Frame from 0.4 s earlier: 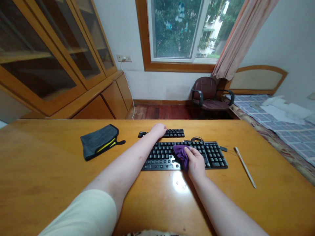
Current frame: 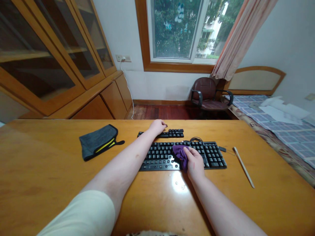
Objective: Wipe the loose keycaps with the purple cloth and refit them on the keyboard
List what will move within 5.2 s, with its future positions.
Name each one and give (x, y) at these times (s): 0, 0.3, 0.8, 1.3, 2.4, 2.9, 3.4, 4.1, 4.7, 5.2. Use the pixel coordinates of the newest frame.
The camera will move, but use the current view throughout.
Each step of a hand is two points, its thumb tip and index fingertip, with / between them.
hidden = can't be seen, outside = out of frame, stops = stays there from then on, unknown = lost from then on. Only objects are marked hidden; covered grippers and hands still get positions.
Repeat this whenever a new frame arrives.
purple cloth: (180, 155) (182, 152) (177, 151) (175, 155) (177, 156) (176, 161) (183, 153) stops
black keycap: (166, 126) (169, 130) (172, 156) (173, 157) (172, 157) (173, 159) (171, 153) (172, 157) stops
left hand: (167, 126)/(166, 126) (169, 130)/(168, 128) (172, 152)/(172, 149) (176, 159)/(175, 154) (172, 159)/(172, 152) (172, 161)/(172, 163) (170, 156)/(172, 152) (171, 159)/(173, 156) (170, 159)/(173, 160) (171, 158)/(173, 157)
right hand: (185, 148)/(182, 147) (188, 147)/(184, 144) (179, 155)/(178, 146) (177, 156)/(175, 152) (178, 154)/(177, 153) (177, 153)/(179, 156) (187, 148)/(186, 148) stops

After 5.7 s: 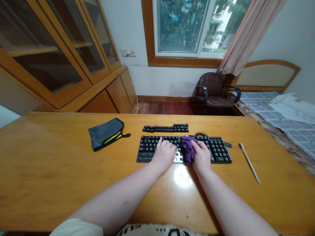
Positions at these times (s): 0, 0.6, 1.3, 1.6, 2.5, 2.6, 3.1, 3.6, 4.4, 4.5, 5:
purple cloth: (188, 147) (188, 147) (188, 147) (187, 148) (188, 148) (188, 147) (181, 147) (181, 147) (183, 151) (183, 149) (179, 151)
black keycap: (174, 125) (174, 125) (174, 125) (174, 125) (175, 119) (175, 123) (174, 144) (175, 145) (179, 149) stops
left hand: (176, 152)/(177, 150) (176, 152)/(176, 149) (177, 155)/(178, 153) (175, 130)/(174, 130) (175, 120)/(174, 119) (175, 122)/(175, 122) (173, 141)/(174, 140) (177, 149)/(175, 142) (177, 152)/(179, 147) (176, 151)/(177, 144) (175, 152)/(179, 144)
right hand: (193, 141)/(191, 141) (193, 141)/(191, 141) (192, 141)/(191, 141) (193, 141)/(191, 141) (193, 142)/(191, 140) (193, 141)/(191, 140) (187, 144)/(182, 140) (187, 145)/(181, 142) (185, 144)/(183, 143) (186, 144)/(183, 141) (183, 146)/(179, 144)

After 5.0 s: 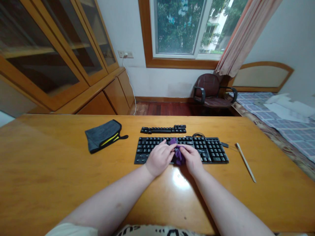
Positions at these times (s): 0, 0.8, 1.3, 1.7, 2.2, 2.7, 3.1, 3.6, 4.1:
purple cloth: (177, 152) (181, 154) (186, 149) (189, 148) (188, 148) (190, 148) (191, 148) (192, 140) (191, 140)
left hand: (173, 153)/(177, 145) (175, 153)/(177, 149) (173, 152)/(177, 147) (176, 152)/(179, 149) (177, 154)/(179, 151) (177, 156)/(179, 151) (180, 167)/(178, 146) (175, 167)/(174, 145) (173, 125)/(173, 125)
right hand: (180, 147)/(177, 145) (183, 144)/(180, 144) (192, 140)/(188, 139) (196, 139)/(190, 138) (195, 139)/(190, 138) (196, 139)/(191, 138) (199, 139)/(194, 137) (199, 134)/(193, 132) (195, 135)/(192, 132)

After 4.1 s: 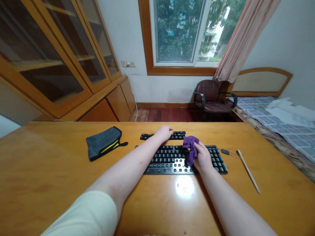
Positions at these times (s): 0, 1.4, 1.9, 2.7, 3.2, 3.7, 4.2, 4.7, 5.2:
purple cloth: (190, 147) (183, 149) (182, 150) (183, 156) (182, 152) (184, 156) (191, 150) stops
black keycap: hidden (179, 146) (179, 152) (179, 155) (180, 154) (181, 153) (181, 149) (178, 152) (178, 159)
left hand: (173, 131)/(173, 131) (180, 150)/(178, 144) (180, 154)/(173, 152) (179, 156)/(176, 154) (176, 157)/(180, 149) (179, 155)/(181, 147) (179, 152)/(180, 147) (179, 155)/(180, 151) (178, 161)/(180, 159)
right hand: (194, 142)/(192, 139) (187, 149)/(182, 143) (182, 154)/(181, 147) (182, 152)/(182, 150) (181, 154)/(181, 152) (186, 148)/(187, 150) (195, 144)/(195, 145) stops

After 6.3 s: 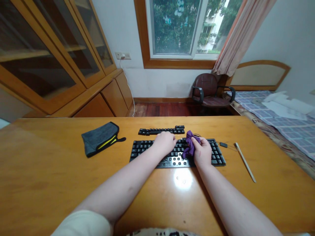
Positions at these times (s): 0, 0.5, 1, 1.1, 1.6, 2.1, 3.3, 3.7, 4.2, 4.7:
purple cloth: (190, 144) (189, 144) (189, 144) (189, 144) (189, 144) (183, 142) (176, 153) (181, 154) (181, 151) (188, 146)
black keycap: (176, 127) (176, 126) (175, 125) (174, 124) (175, 123) (176, 137) (173, 151) (176, 150) (175, 147) (175, 148)
left hand: (177, 140)/(175, 142) (178, 126)/(175, 125) (175, 125)/(175, 124) (174, 125)/(175, 124) (175, 124)/(176, 123) (175, 142)/(176, 135) (174, 155)/(173, 142) (176, 153)/(173, 141) (176, 151)/(175, 144) (174, 151)/(176, 146)
right hand: (193, 138)/(193, 139) (194, 138)/(193, 139) (194, 138)/(193, 138) (194, 138)/(193, 138) (194, 137)/(193, 138) (186, 142)/(183, 137) (176, 150)/(173, 149) (182, 145)/(178, 143) (182, 144)/(179, 141) (191, 140)/(189, 137)

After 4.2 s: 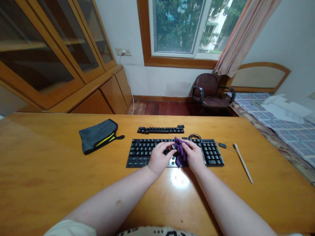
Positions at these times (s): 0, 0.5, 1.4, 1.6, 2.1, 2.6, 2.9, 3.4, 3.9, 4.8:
purple cloth: (180, 151) (188, 146) (194, 142) (193, 142) (193, 143) (193, 143) (193, 143) (193, 143) (193, 142) (182, 139)
black keycap: (175, 147) (174, 147) (179, 153) (179, 153) (179, 154) (179, 154) (179, 154) (179, 153) hidden hidden
left hand: (175, 150)/(174, 144) (174, 150)/(175, 145) (180, 156)/(182, 153) (180, 156)/(181, 155) (180, 156)/(181, 157) (180, 156)/(182, 156) (180, 156)/(182, 156) (180, 142)/(179, 143) (182, 126)/(179, 125) (181, 145)/(182, 143)
right hand: (182, 144)/(179, 141) (191, 140)/(189, 137) (199, 136)/(197, 134) (199, 136)/(196, 134) (199, 136)/(195, 134) (198, 136)/(195, 134) (198, 136)/(195, 134) (198, 136)/(196, 134) (198, 137)/(196, 135) (186, 145)/(182, 138)

